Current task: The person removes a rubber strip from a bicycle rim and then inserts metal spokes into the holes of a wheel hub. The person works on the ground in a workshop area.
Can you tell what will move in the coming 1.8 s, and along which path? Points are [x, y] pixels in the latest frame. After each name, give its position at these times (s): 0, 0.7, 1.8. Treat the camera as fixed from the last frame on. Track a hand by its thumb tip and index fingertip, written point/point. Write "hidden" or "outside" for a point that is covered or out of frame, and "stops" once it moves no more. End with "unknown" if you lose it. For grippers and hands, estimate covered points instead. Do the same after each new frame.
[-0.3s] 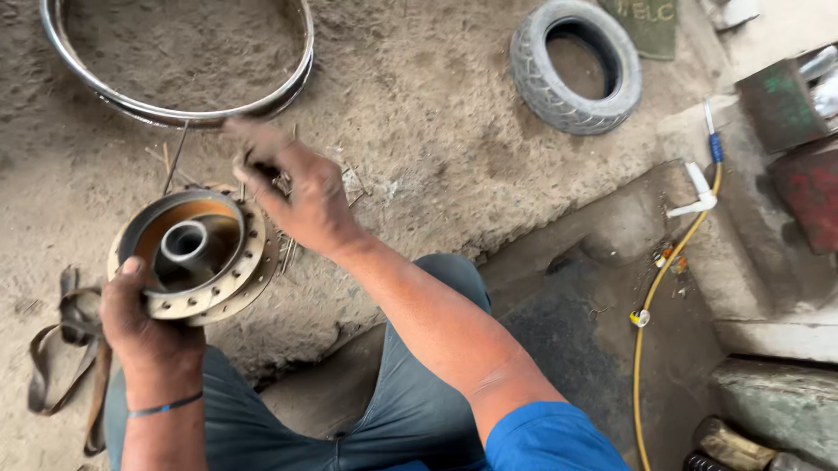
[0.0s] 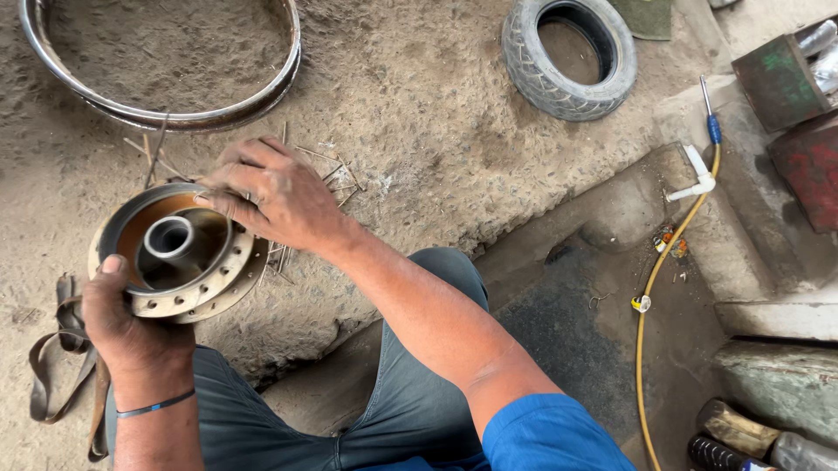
round metal wheel hub with spoke holes: [177, 251] [170, 235] [151, 245]
left hand: [118, 267]/[144, 228] [109, 255]/[138, 208] [101, 265]/[94, 225]
right hand: [209, 208]/[209, 184] [221, 193]/[211, 189] [204, 216]/[214, 204]

